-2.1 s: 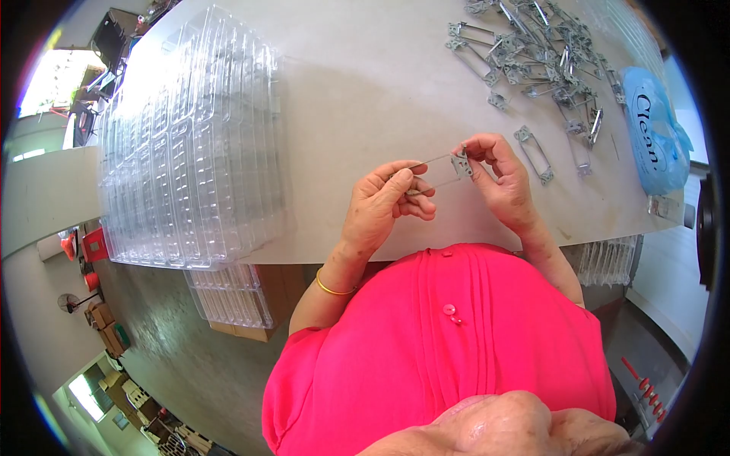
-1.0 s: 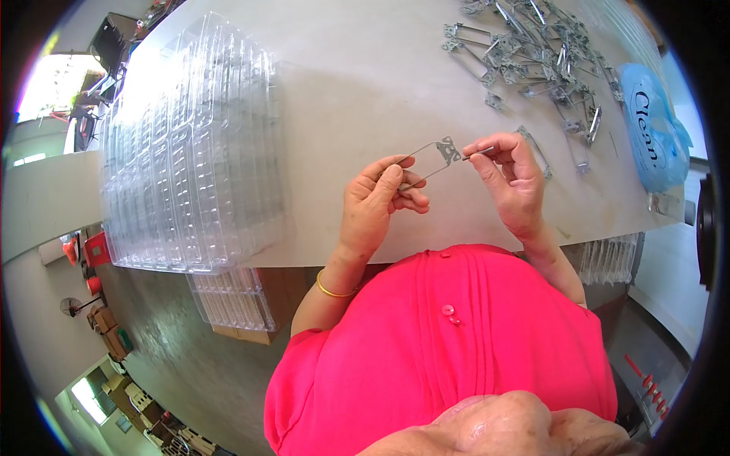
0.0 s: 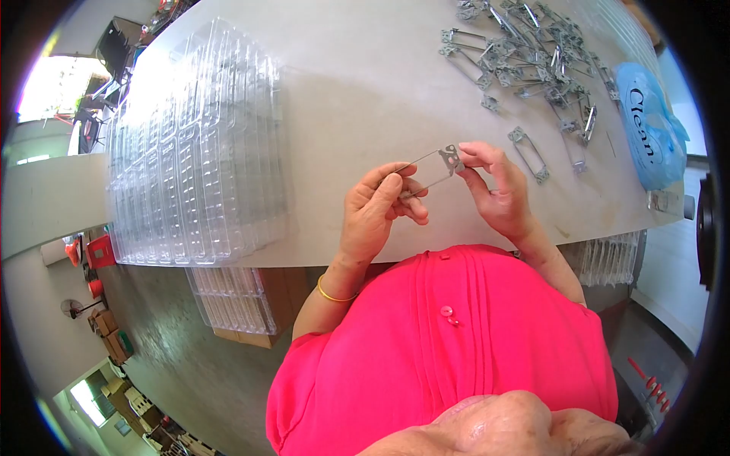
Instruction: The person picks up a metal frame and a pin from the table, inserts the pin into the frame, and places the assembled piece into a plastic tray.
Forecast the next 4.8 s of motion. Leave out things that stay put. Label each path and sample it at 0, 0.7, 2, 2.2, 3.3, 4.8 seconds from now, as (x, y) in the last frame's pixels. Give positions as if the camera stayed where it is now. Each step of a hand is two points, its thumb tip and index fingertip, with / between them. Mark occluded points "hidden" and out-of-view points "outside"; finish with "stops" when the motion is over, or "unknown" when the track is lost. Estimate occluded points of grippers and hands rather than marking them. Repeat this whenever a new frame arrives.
gray metal frame: (427, 172) (429, 172) (429, 178) (417, 178) (424, 204) (415, 212)
small metal pin: (471, 166) (467, 164) (444, 181) (441, 183) (432, 164) (450, 158)
left hand: (392, 175)/(412, 166) (402, 182)/(415, 168) (424, 192)/(429, 157) (407, 175)/(416, 152) (420, 189)/(437, 180) (405, 195)/(430, 192)
right hand: (464, 169)/(466, 152) (467, 170)/(475, 164) (447, 187)/(452, 179) (452, 183)/(455, 174) (452, 171)/(458, 164) (461, 170)/(457, 170)

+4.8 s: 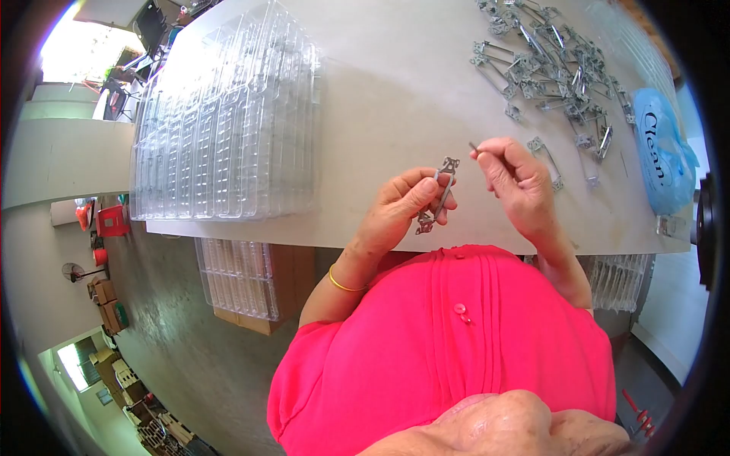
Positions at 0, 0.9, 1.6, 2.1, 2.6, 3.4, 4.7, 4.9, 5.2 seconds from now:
gray metal frame: (438, 196) (444, 204) (456, 219) (441, 194) (451, 179) (444, 184) (451, 174) (445, 179) (440, 188)
small metal pin: (474, 148) (463, 177) (477, 191) (467, 168) (455, 166) (483, 156) (472, 155) (471, 162) (475, 166)
left hand: (431, 179)/(453, 181) (454, 213)/(455, 190) (462, 227)/(462, 203) (429, 176)/(456, 177) (447, 189)/(451, 172) (454, 191)/(445, 163) (424, 188)/(423, 180) (420, 192)/(418, 185) (415, 204)/(409, 201)
right hand: (484, 160)/(481, 160) (476, 176)/(465, 184) (479, 176)/(479, 178) (484, 173)/(491, 164) (471, 177)/(469, 179) (488, 167)/(485, 165) (485, 161)/(484, 157) (482, 169)/(482, 165) (483, 175)/(482, 168)

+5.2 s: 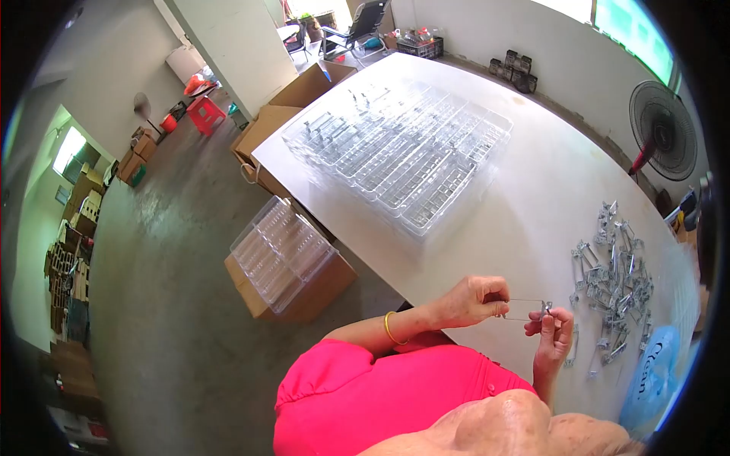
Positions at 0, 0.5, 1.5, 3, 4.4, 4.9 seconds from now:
gray metal frame: (524, 309) (499, 300) (381, 87) (385, 93) (380, 99) (380, 99)
small metal pin: (547, 310) (544, 305) (519, 305) stops
left hand: (507, 308)/(505, 304) (471, 300)/(471, 290) (373, 83)/(365, 84) (379, 97)/(369, 95) (342, 86)/(341, 90) (314, 178)/(313, 176)
right hand: (549, 317)/(550, 314) (549, 312)/(547, 309) (523, 311)/(523, 311) stops

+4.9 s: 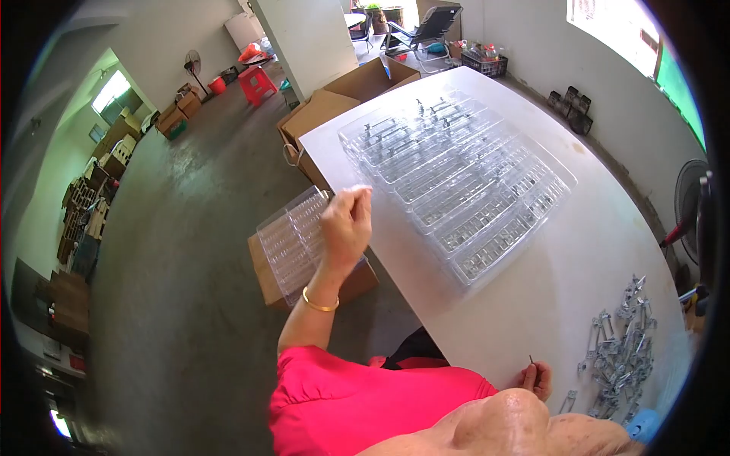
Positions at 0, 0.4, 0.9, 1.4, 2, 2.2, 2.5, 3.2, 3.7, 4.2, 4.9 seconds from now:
small metal pin: (532, 359) (529, 361) (547, 391) (565, 409) (554, 377) (554, 373) (559, 367) hidden hidden (556, 358) (553, 358)
gray metal frame: (568, 402) (568, 402) (568, 402) (568, 404) (533, 368) (531, 363) (526, 364) (538, 366) (536, 363) (526, 357) (526, 356)
left hand: (369, 192)/(369, 189) (483, 330)/(497, 332) (504, 366)/(511, 366) (504, 363)/(510, 361) (535, 368)/(537, 368) (541, 361)/(541, 367) (535, 364)/(531, 371) (541, 358)/(534, 366) (538, 349)/(535, 367) (534, 347)/(542, 355) (528, 358)/(535, 352)
right hand: (534, 366)/(533, 367) (532, 369)/(531, 369) (544, 396)/(549, 397) (562, 416)/(567, 417) (548, 383)/(550, 384) (547, 380)/(548, 380) (552, 371)/(554, 371) (559, 361)/(563, 363) (554, 358)/(557, 359) (557, 367)/(557, 364) (552, 369)/(553, 368)

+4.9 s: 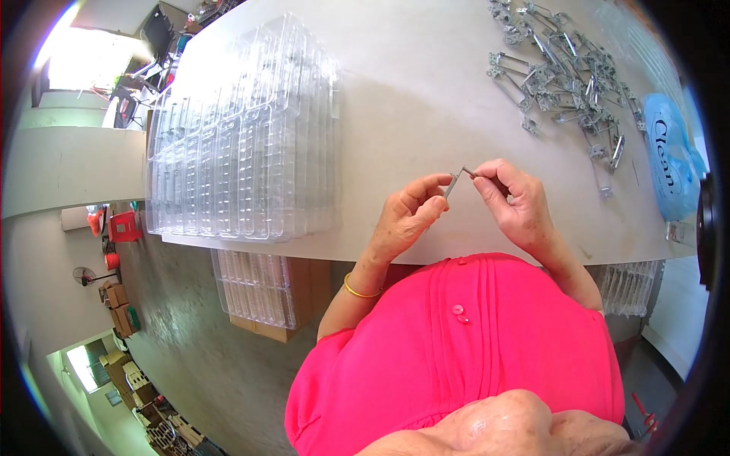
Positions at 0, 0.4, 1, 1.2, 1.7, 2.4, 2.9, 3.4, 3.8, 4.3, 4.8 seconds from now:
small metal pin: (469, 172) (468, 176) (466, 184) (471, 180) (463, 185) (467, 193) (468, 201) (483, 225) (488, 199) (470, 187) (465, 193)
gray metal frame: (451, 188) (445, 208) (451, 210) (461, 218) (435, 204) (444, 203) (453, 218) (457, 238) (466, 221) (446, 206) (460, 206)
left hand: (443, 199)/(449, 181) (453, 215)/(461, 192) (457, 221)/(454, 197) (466, 226)/(462, 208) (420, 188)/(458, 201) (434, 202)/(453, 199) (443, 219)/(458, 219) (458, 238)/(465, 233) (456, 223)/(471, 231) (437, 191)/(462, 204) (450, 210)/(464, 203)
right hand: (482, 183)/(482, 181) (479, 187)/(476, 175) (472, 188)/(475, 190) (478, 183)/(480, 184) (476, 196)/(472, 196) (474, 202)/(466, 189) (474, 208)/(463, 200) (477, 201)/(480, 216) (488, 176)/(490, 187) (480, 191)/(489, 187) (478, 198)/(484, 203)

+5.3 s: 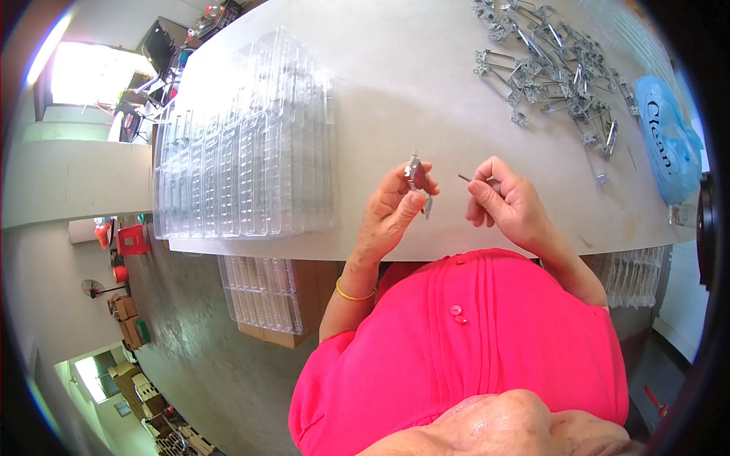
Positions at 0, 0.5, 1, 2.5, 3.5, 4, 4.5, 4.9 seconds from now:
small metal pin: (465, 178) (473, 171) (472, 163) (466, 176) (465, 171) (462, 175) (484, 192) (467, 179)
gray metal frame: (419, 186) (442, 189) (441, 195) (447, 212) (442, 190) (450, 199) (458, 223) (443, 201)
left hand: (423, 196)/(430, 169) (432, 209)/(437, 175) (419, 188)/(434, 196) (451, 221)/(448, 224) (430, 204)/(438, 208) (444, 217)/(446, 220) (458, 231)/(454, 234) (430, 199)/(440, 206)
right hand: (473, 187)/(478, 191) (477, 178)/(484, 174) (478, 173)/(484, 169) (473, 182)/(478, 187) (479, 178)/(481, 178) (479, 170)/(461, 183) (481, 177)/(479, 183) (485, 180)/(493, 174)

